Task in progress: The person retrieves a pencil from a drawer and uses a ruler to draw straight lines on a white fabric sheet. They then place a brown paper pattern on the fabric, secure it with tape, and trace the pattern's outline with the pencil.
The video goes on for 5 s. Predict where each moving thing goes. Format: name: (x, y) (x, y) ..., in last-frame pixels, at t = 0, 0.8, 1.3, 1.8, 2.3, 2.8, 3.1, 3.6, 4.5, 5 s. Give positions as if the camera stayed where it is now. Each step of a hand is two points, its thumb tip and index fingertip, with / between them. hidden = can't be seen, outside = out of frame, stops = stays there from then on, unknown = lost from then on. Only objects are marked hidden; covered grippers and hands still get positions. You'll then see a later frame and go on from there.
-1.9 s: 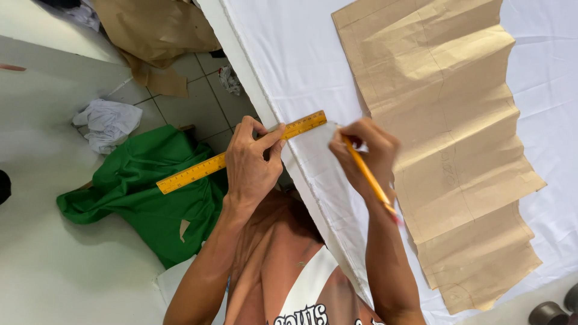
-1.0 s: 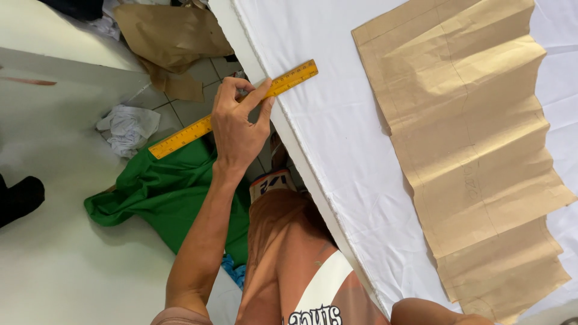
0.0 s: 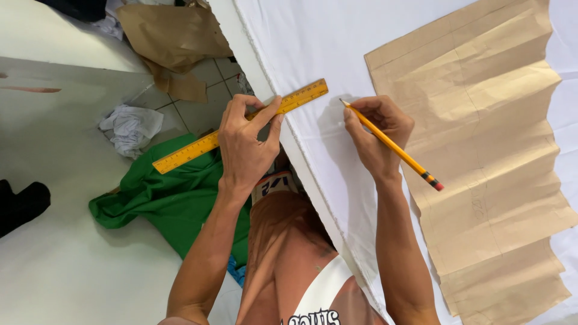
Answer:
yellow ruler: (240, 126) (233, 120) (234, 131) outside outside outside outside stops
yellow pencil with red eraser: (392, 144) (378, 134) (476, 184) (418, 277) outside outside outside outside outside outside
brown paper pattern: (479, 167) (479, 167) (479, 167) (479, 167) (479, 167) (479, 167) (479, 167) (463, 180) (467, 179) (436, 190)
left hand: (277, 113)/(281, 100) (276, 110)/(280, 98) (275, 113)/(277, 98) (416, 206)/(426, 175) outside/(502, 313) (449, 279)/(452, 274) (436, 95)/(434, 92) (394, 28)/(379, 11) (399, 16)/(385, 8) (358, 24)/outside
right hand: (346, 110)/(352, 106) (334, 100)/(338, 98) (375, 125)/(388, 127) (405, 238)/(397, 213) outside outside outside outside outside outside

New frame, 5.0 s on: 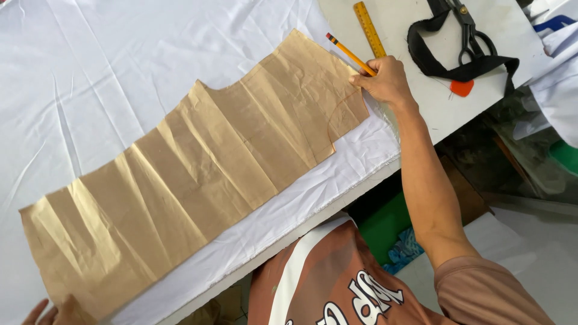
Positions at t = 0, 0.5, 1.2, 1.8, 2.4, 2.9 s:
yellow pencil with red eraser: (353, 56) (352, 68) (357, 60) (354, 70) (363, 64) (367, 64)
brown paper pattern: (199, 173) (195, 181) (201, 176) (202, 179) (206, 173) (211, 168)
left hand: (69, 289)/(40, 300) (67, 295)/(47, 307) (75, 294)/(62, 302) (79, 298)/(64, 306) (80, 296)/(64, 305) (85, 294)/(70, 304)
right hand: (349, 79)/(360, 84) (349, 89)/(362, 94) (352, 79)/(362, 83) (350, 92)/(362, 95) (359, 85)/(367, 86) (361, 80)/(369, 79)

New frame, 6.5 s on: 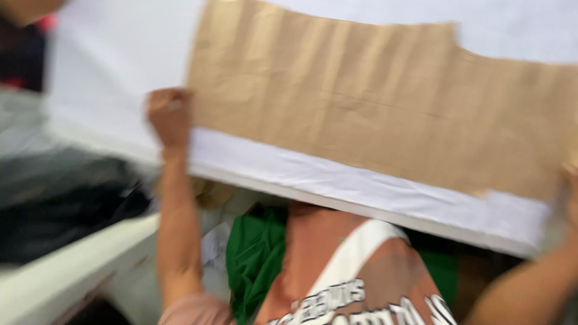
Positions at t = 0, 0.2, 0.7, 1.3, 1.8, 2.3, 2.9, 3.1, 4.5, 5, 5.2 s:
yellow pencil with red eraser: hidden outside outside outside outside outside outside outside (571, 155) (575, 152) outside
brown paper pattern: (379, 104) (357, 102) (392, 102) (394, 103) (392, 101) (392, 101) (389, 100) (390, 100) (379, 104) (381, 101) (387, 99)
left hand: (186, 94)/(184, 95) (176, 98)/(177, 97) (207, 113)/(185, 102) (229, 124)/(193, 110) (230, 127)/(192, 111) (226, 124)/(191, 108) (220, 124)/(184, 107) (222, 123)/(186, 108) (223, 123)/(192, 116) (219, 115)/(189, 113) (213, 113)/(183, 107)
right hand: (569, 167)/(559, 163) (559, 174)/(577, 187) (571, 165)/(576, 180) (565, 163)/(573, 177) (565, 165)/(573, 177) (563, 163)/(571, 182) (568, 165)/outside (568, 165)/(577, 168) (500, 185)/(572, 154) (514, 180)/(573, 152) outside

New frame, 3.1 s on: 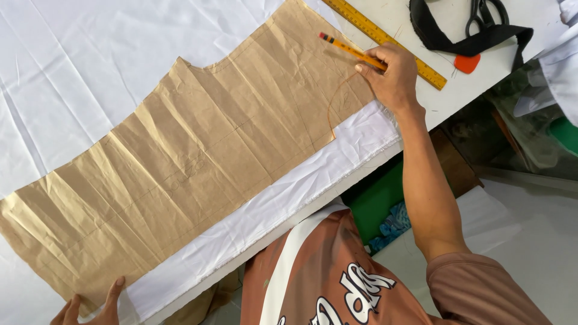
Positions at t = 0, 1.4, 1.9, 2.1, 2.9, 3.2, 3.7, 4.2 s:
yellow pencil with red eraser: (356, 53) (336, 69) (332, 68) (363, 46) hidden hidden outside outside
small dark metal ring weight: hidden hidden hidden outside outside outside (229, 91) (221, 136)
left hand: (118, 275)/(76, 296) (118, 274)/(89, 295) (108, 272)/(86, 295) (106, 273)/(79, 294) (99, 276)/(74, 296) (106, 274)/(82, 295) stops
right hand: (354, 65)/(362, 60) (329, 122)/(344, 59) (326, 116)/(343, 58) (354, 78)/(375, 35) outside outside (226, 121)/(224, 66) (220, 157)/(210, 116)

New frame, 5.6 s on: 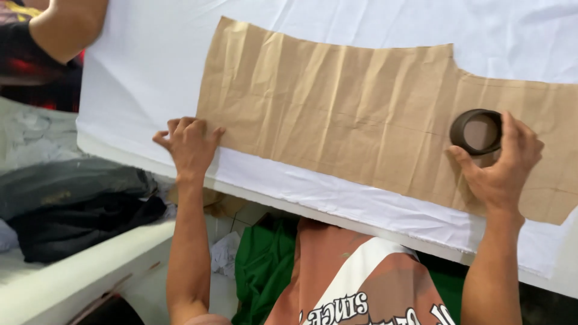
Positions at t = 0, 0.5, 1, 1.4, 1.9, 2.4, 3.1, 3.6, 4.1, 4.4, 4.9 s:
black ball bearing weight: outside outside outside outside outside outside (289, 94) (280, 87) stops
left hand: (221, 130)/(208, 138) (203, 120)/(201, 121) (198, 121)/(191, 120) (202, 115)/(198, 107) (194, 130)/(191, 127) (205, 127)/(203, 126) (203, 124)/(201, 125) (201, 125)/(198, 123) (242, 119)/(239, 115) (256, 109)/(250, 108) (393, 185)/(394, 187)
right hand: (448, 150)/(504, 112) (485, 141)/(535, 106) (525, 128)/(572, 103) outside outside (573, 38)/outside (296, 120)/(292, 106) (271, 113)/(275, 96) (298, 142)/(309, 125) (440, 235)/(447, 232) outside

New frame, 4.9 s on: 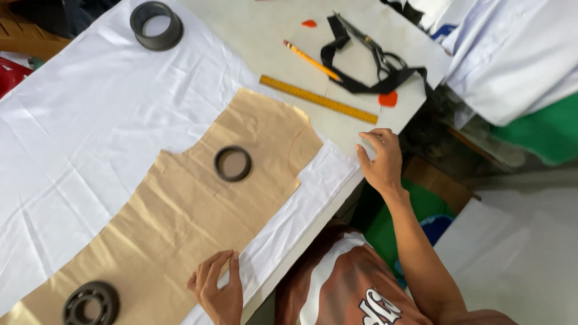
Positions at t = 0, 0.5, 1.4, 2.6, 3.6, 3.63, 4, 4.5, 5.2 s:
yellow ruler: (318, 99) (328, 91) (299, 131) stops
yellow pencil with red eraser: (313, 61) (313, 61) (313, 61) (313, 61) (313, 61) (313, 61) (313, 61) (314, 63) (367, 177)
orange square tailor's chalk: (387, 99) (387, 99) (388, 103) (337, 161) (320, 127) (321, 127) (355, 133) (357, 133) (360, 131)
left hand: (233, 253)/(233, 255) (311, 175)/(310, 173) (275, 147)/(276, 137) (278, 160)/(304, 130) (275, 159)/(303, 130) (275, 159)/(303, 130) (275, 160)/(303, 131) (277, 158)/(301, 129) (281, 160)/(303, 128)
right hand: (358, 145)/(360, 134) (367, 113)/(367, 114) (381, 111)/(400, 102) (336, 164)/(337, 156) (323, 134)/(323, 125) (323, 134)/(323, 125) (364, 137)/(361, 124) (325, 74)/(332, 81) (345, 163)/(349, 164)

